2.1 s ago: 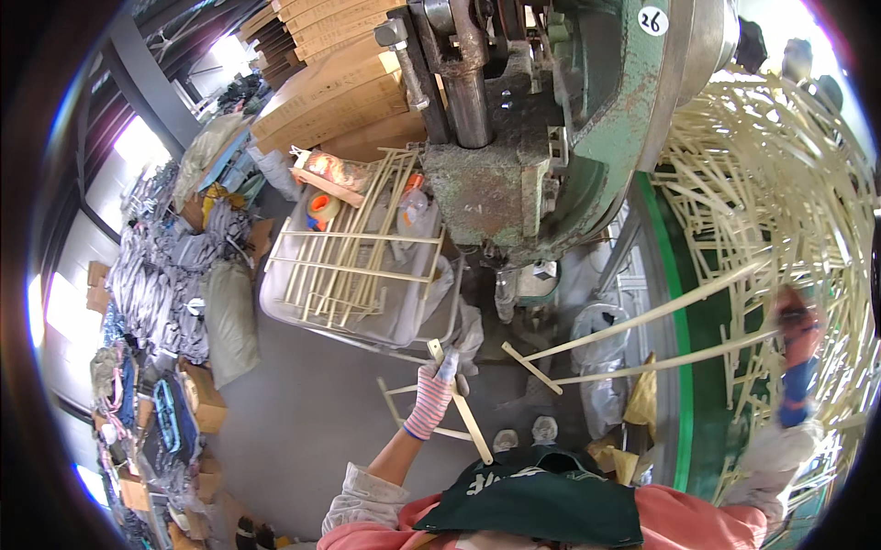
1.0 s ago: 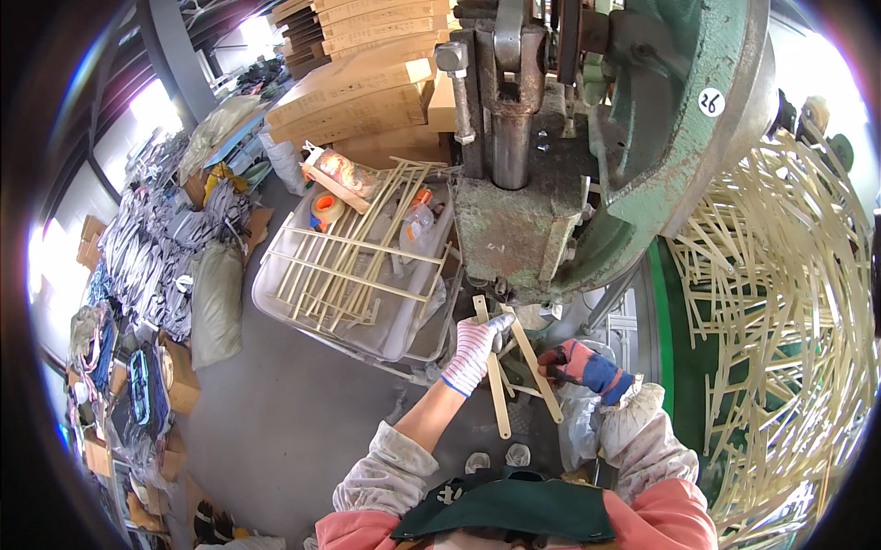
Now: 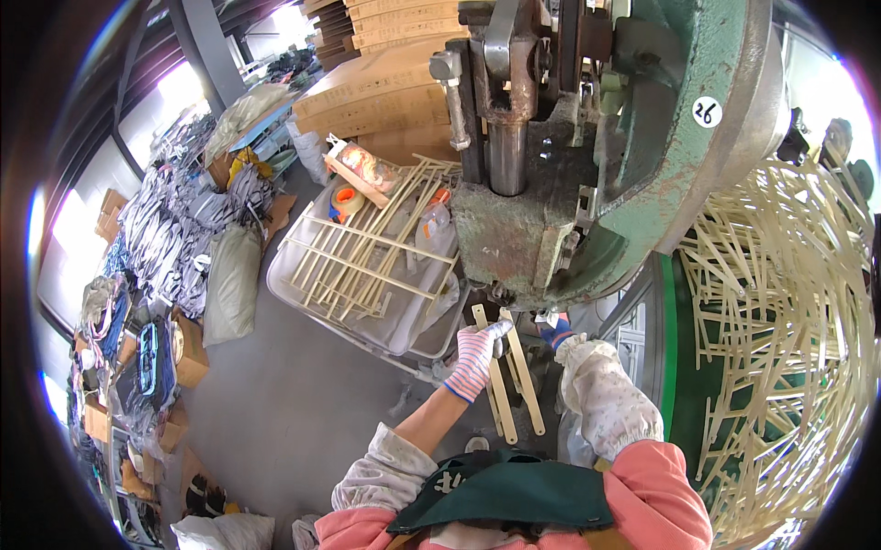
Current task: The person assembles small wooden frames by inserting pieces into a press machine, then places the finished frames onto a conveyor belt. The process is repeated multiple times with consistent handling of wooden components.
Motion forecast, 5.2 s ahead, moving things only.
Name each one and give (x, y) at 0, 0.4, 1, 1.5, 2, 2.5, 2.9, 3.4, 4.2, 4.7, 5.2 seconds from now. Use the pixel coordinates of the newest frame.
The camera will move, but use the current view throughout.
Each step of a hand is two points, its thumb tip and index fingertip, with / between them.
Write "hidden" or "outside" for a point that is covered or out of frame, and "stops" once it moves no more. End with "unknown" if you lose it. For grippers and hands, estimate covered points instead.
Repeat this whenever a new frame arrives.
cream two-rail rack frame: (496, 378) (485, 376) (468, 375) (461, 372) (460, 373) (456, 371) (470, 342) (469, 340) (387, 357) (369, 421) (413, 483)
cream two-rail rack frame: (523, 374) (521, 374) (529, 363) (536, 363) (528, 372) (524, 366) (533, 354) (534, 358) (420, 431) (368, 458) (429, 505)
left hand: (507, 323)/(502, 335) (508, 322)/(499, 335) (495, 329)/(500, 317) (497, 329)/(504, 313) (508, 329)/(515, 325) (497, 339)/(496, 313) (463, 357)/(462, 370) (461, 352)/(458, 365) (366, 351)/(352, 337) (218, 383)/(218, 381) (338, 465)/(335, 454)
right hand: (539, 324)/(540, 319) (537, 320)/(534, 318) (514, 317)/(514, 311) (524, 350)/(529, 325) (523, 361)/(525, 322) (527, 362)/(530, 323) (540, 367)/(538, 374) (542, 366)/(539, 371) (559, 381)/(552, 379) (612, 401)/(583, 380) (465, 462)/(464, 443)

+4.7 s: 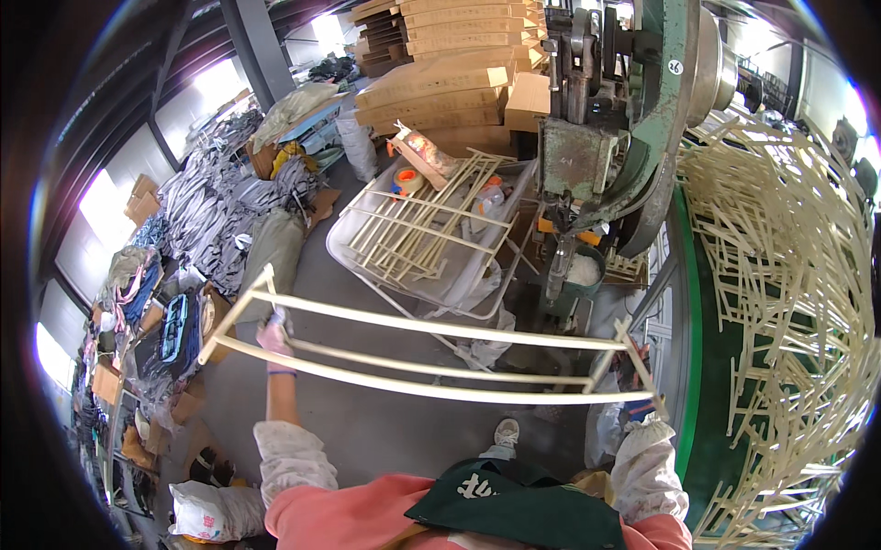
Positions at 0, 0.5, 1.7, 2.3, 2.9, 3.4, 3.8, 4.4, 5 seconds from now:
cream two-rail rack frame: (434, 344) (472, 400) (534, 294) (529, 295) (531, 303) (536, 304) (536, 304) (528, 291) (516, 296)
cream two-rail rack frame: (427, 382) (485, 425) (578, 307) (568, 306) (571, 307) (576, 334) (577, 334) (585, 329) (573, 333)
left hand: (279, 306)/(278, 307) (383, 408)/(380, 398) (565, 256)/(563, 259) (562, 266)/(556, 275) (555, 275)/(553, 283) (553, 270)/(555, 268) (553, 264)/(552, 254) (554, 254)/(560, 252) (557, 266)/(559, 263)
right hand: (648, 347)/(621, 331) (526, 374)/(525, 359) (579, 281)/(576, 279) (581, 293)/(582, 291) (608, 309)/(606, 308) (575, 274)/(565, 272) (565, 286)/(564, 285) (569, 282)/(571, 287) (569, 282)/(576, 276)

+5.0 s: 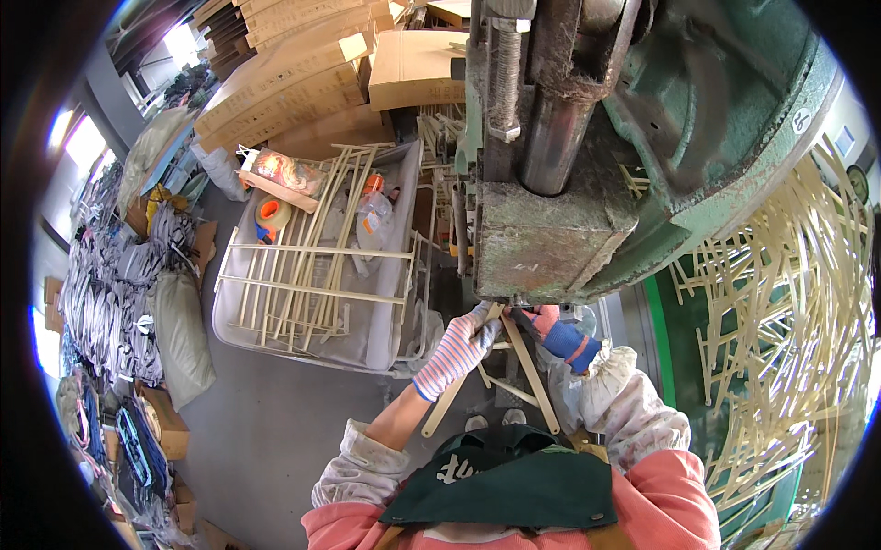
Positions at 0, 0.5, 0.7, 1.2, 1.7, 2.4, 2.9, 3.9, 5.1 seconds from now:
cream two-rail rack frame: (457, 378) (475, 360) (466, 356) (462, 355) (437, 400) (612, 528) (676, 516) (773, 451) (773, 471)
cream two-rail rack frame: (530, 371) (529, 360) (537, 343) (537, 335) (550, 378) (647, 513) (687, 505) (761, 471) (761, 481)
left hand: (498, 325)/(497, 312) (481, 367)/(472, 354) (457, 375)/(464, 384) (455, 371)/(462, 382) (393, 409)/(392, 409) (640, 529)/(656, 513) outside (738, 500)/(740, 493) (663, 544)/(675, 527)
right hand: (508, 313)/(512, 297) (527, 371)/(528, 349) (550, 361)/(543, 351) (555, 352)/(549, 343) (583, 415)/(583, 400) outside outside (735, 521)/(738, 515) (723, 542)/(727, 545)

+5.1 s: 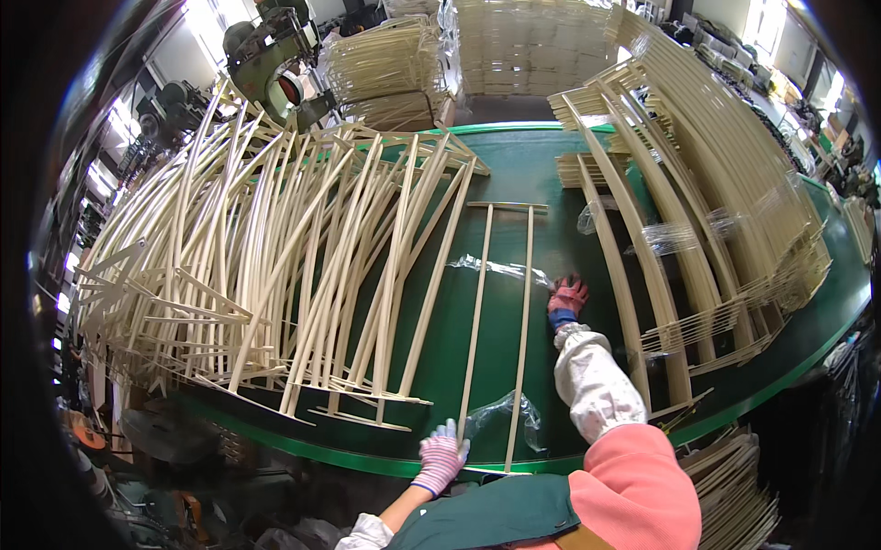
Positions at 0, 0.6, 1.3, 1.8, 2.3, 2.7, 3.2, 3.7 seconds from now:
clear plastic wrap strip: (507, 271) (531, 355) (531, 486) (581, 529) hidden hidden hidden hidden
clear plastic wrap strip: (504, 411) (500, 404) (528, 459) (594, 522) hidden hidden hidden hidden
left hand: (466, 445)/(448, 424) (476, 430)/(465, 402) (520, 507)/(539, 464) (599, 502)/(600, 503) (583, 455)/(578, 446) (573, 477)/(571, 466) (663, 480)/(676, 470) (656, 230)/(625, 231)
right hand: (555, 290)/(564, 279) (548, 406)/(543, 403) (540, 521)/(531, 508) (557, 526)/(569, 515) (588, 446)/(593, 444) (595, 432)/(603, 428) (673, 457)/(667, 451) (671, 260)/(685, 250)

